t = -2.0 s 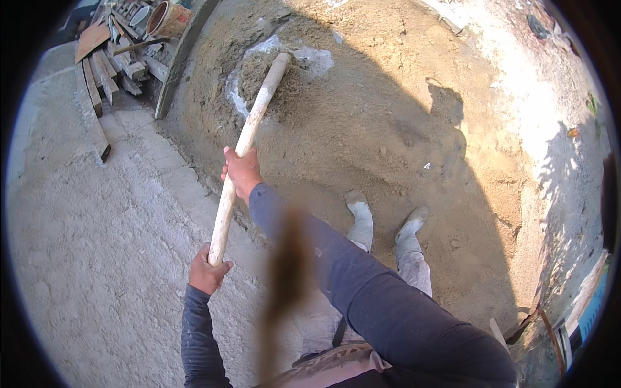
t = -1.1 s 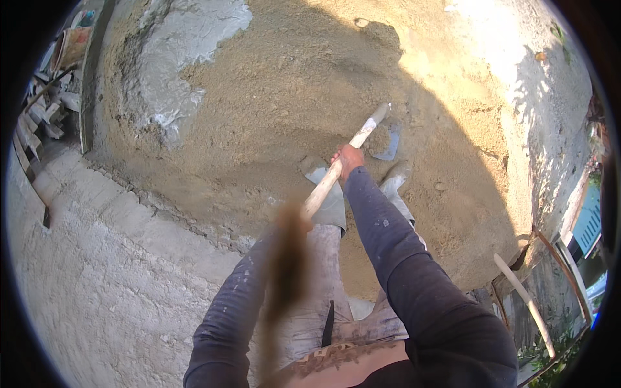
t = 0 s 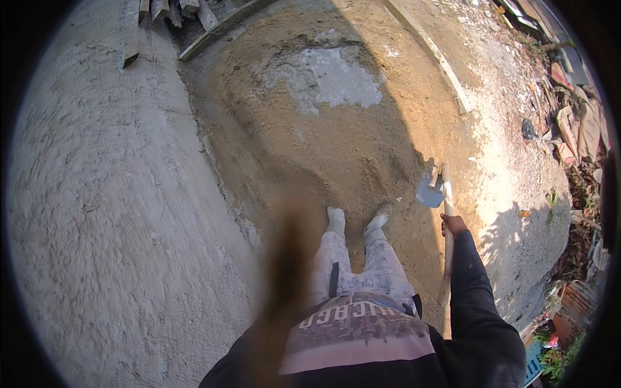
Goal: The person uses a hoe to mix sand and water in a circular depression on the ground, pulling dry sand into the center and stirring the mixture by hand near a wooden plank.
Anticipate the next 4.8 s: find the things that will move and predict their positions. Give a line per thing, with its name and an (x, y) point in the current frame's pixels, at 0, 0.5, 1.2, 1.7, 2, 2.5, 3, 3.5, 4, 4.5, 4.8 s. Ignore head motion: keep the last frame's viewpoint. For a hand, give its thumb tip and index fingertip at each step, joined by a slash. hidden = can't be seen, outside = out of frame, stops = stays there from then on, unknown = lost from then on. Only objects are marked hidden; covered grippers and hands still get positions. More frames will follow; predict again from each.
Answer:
wooden-handled hoe: (448, 213) (440, 264) (453, 241) (498, 243) hidden hidden hidden (500, 45) outside outside outside
left hand: (308, 263)/(307, 264) (292, 226)/(289, 225) (331, 202)/(327, 200) (489, 143)/(484, 143) (512, 152)/(507, 151) (484, 123)/(478, 122) (453, 90)/(450, 92) (425, 63)/(424, 67) outside outside outside
right hand: (442, 214)/(444, 222) (434, 278)/(439, 279) (445, 255)/(445, 262) (487, 258)/(487, 264) (504, 216)/(506, 221) (524, 170)/(527, 174) (525, 118)/(529, 122) (509, 59)/(514, 62) outside outside outside

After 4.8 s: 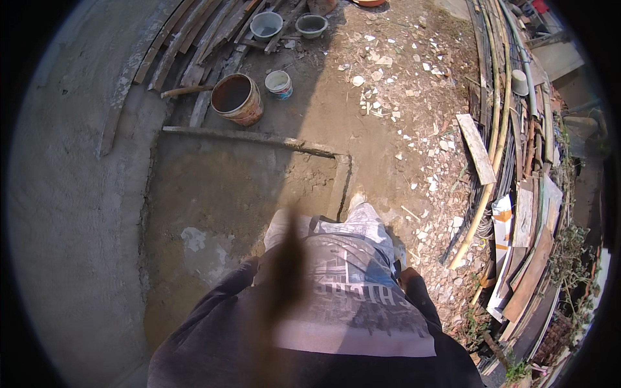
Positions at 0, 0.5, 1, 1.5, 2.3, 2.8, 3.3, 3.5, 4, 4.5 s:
wooden-handled hoe: (398, 267) (439, 197) (415, 224) (365, 184) (340, 206) (380, 183) (363, 182) (362, 204) (352, 239) (356, 246)
left hand: (263, 262)/(261, 260) (330, 183)/(328, 182) (283, 221)/(280, 220) (362, 234)/(357, 236) (332, 272)/(328, 271) (368, 244)/(363, 239) (364, 225)/(362, 225) (354, 250)/(351, 247) (342, 284)/(338, 284) (356, 274)/(353, 276)
right hand: (396, 275)/(398, 278) (433, 215)/(439, 217) (410, 231)/(413, 238) (359, 179)/(361, 184) (329, 216)/(335, 218) (371, 186)/(372, 190) (360, 183)/(362, 185) (356, 206)/(361, 207) (350, 241)/(348, 246) (357, 240)/(357, 243)

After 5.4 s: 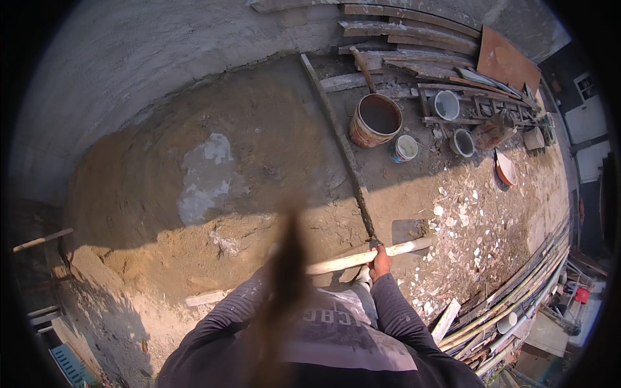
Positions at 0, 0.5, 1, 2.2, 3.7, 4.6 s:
wooden-handled hoe: (367, 257) (416, 283) (402, 256) (351, 176) (355, 194) (373, 228)
left hand: (297, 279)/(302, 269) (385, 310)/(375, 297) (389, 302)/(370, 295) (388, 208)/(384, 212) (396, 243)/(392, 245) (422, 250)/(420, 258)
right hand: (380, 245)/(377, 247) (420, 270)/(419, 271) (400, 238)/(400, 239) (344, 174)/(348, 169) (352, 200)/(354, 197) (320, 189)/(312, 185)

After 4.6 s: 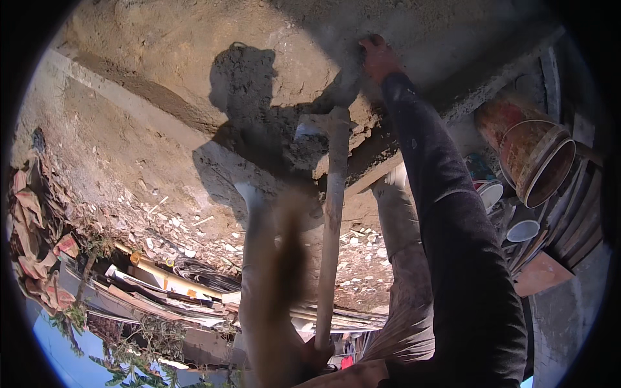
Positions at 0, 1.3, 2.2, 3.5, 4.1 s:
wooden-handled hoe: (334, 204) (435, 189) (405, 165) (197, 108) (384, 109)
left hand: (332, 341)/(319, 333) (372, 337)/(364, 323) (365, 304)/(355, 291) (196, 303)/(167, 286) (360, 276)/(344, 265)
right hand: (365, 60)/(363, 39) (427, 168)/(423, 169) (401, 151)/(399, 156) (441, 119)/(443, 115) (362, 117)/(372, 122)

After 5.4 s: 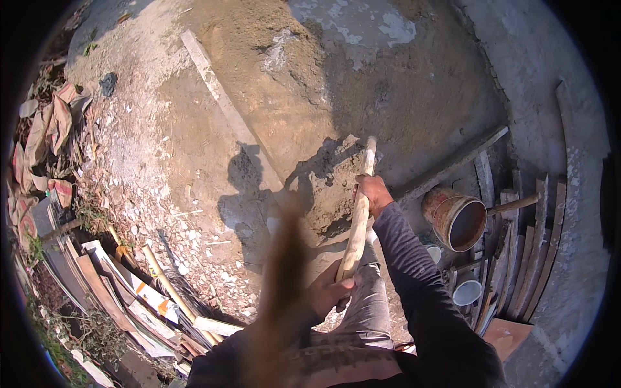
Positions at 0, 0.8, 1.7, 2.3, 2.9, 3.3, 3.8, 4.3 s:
wooden-handled hoe: (362, 207) (374, 157) (384, 181) (333, 242) (278, 174) (309, 219) (361, 228) (321, 231)
left hand: (358, 278)/(358, 267) (364, 243)/(358, 234) (352, 253)/(345, 248) (335, 316)/(329, 313) (313, 237)/(309, 238) (350, 285)/(346, 285) (388, 305)/(383, 301) (358, 299)/(352, 296)
right hand: (356, 176)/(356, 179) (366, 151)/(370, 153) (375, 179)/(377, 180) (328, 245)/(334, 244) (273, 169)/(280, 166) (308, 221)/(315, 219) (355, 238)/(361, 232) (317, 237)/(324, 233)

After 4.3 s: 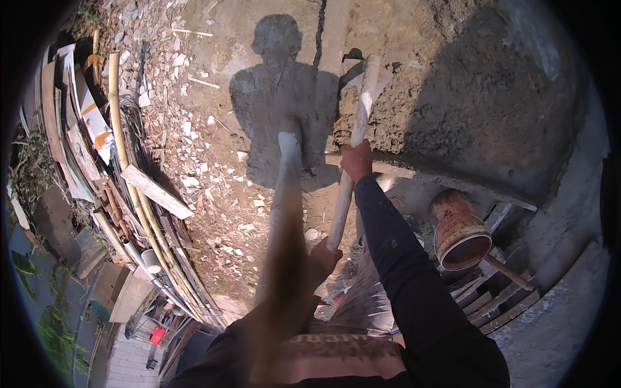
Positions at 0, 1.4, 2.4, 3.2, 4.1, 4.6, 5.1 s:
wooden-handled hoe: (357, 141) (365, 184) (401, 153) (415, 122) (522, 263) (481, 265) (433, 295)
left hand: (342, 252)/(335, 240) (368, 283)/(365, 280) (413, 250)/(411, 246) (401, 216)/(400, 220) (417, 341)/(415, 317) (441, 95)/(419, 90) unknown
right hand: (347, 144)/(357, 144) (356, 183)/(360, 184) (390, 151)/(395, 148) (399, 118)/(408, 117) (512, 272)/(502, 262) (485, 264)/(482, 269) (421, 305)/(407, 301)

